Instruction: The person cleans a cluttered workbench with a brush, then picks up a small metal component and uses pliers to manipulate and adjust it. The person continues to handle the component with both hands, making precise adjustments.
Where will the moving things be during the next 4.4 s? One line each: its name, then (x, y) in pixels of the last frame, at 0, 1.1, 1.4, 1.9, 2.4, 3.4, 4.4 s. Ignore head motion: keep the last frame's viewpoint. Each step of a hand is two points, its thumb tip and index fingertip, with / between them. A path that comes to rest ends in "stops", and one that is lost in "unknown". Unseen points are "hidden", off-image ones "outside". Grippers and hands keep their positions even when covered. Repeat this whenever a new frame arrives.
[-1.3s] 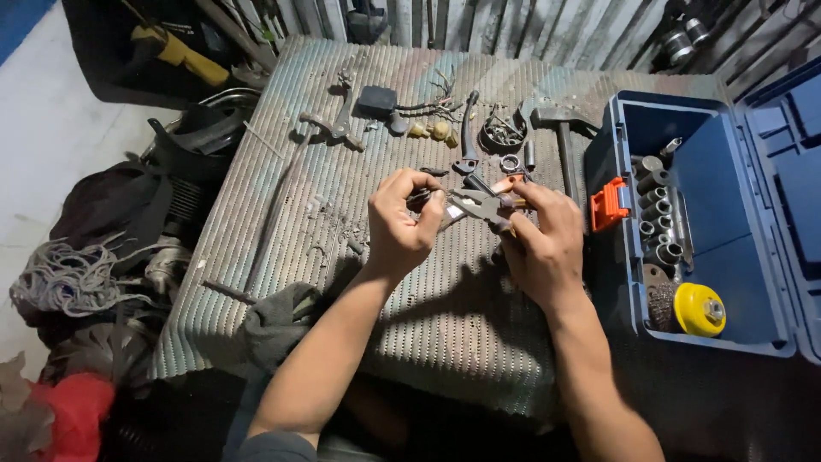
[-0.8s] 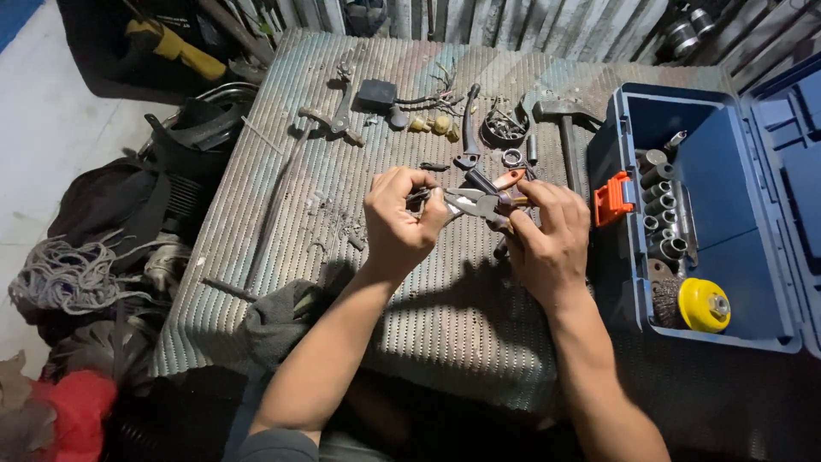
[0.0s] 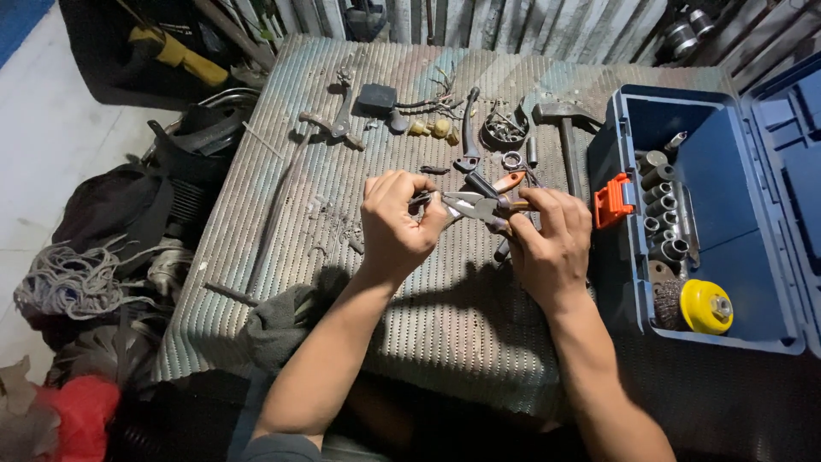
metal pliers with worn handles: (489, 210) (489, 214) (491, 216) (491, 217) (488, 220) (481, 240) hidden
small dark metal component: (419, 201) (419, 207) (418, 209) (420, 212) (420, 211) (445, 202) (451, 192)
left hand: (433, 194)/(431, 198) (436, 199)/(433, 201) (436, 203)/(436, 205) (436, 205)/(436, 205) (434, 204)/(433, 206) (460, 196)/(460, 198) (467, 207)/(457, 183)
right hand: (503, 219)/(514, 222) (502, 220)/(514, 221) (503, 224)/(518, 220) (507, 227)/(524, 226) (506, 222)/(519, 231) (485, 209)/(485, 195) (476, 200)/(464, 181)

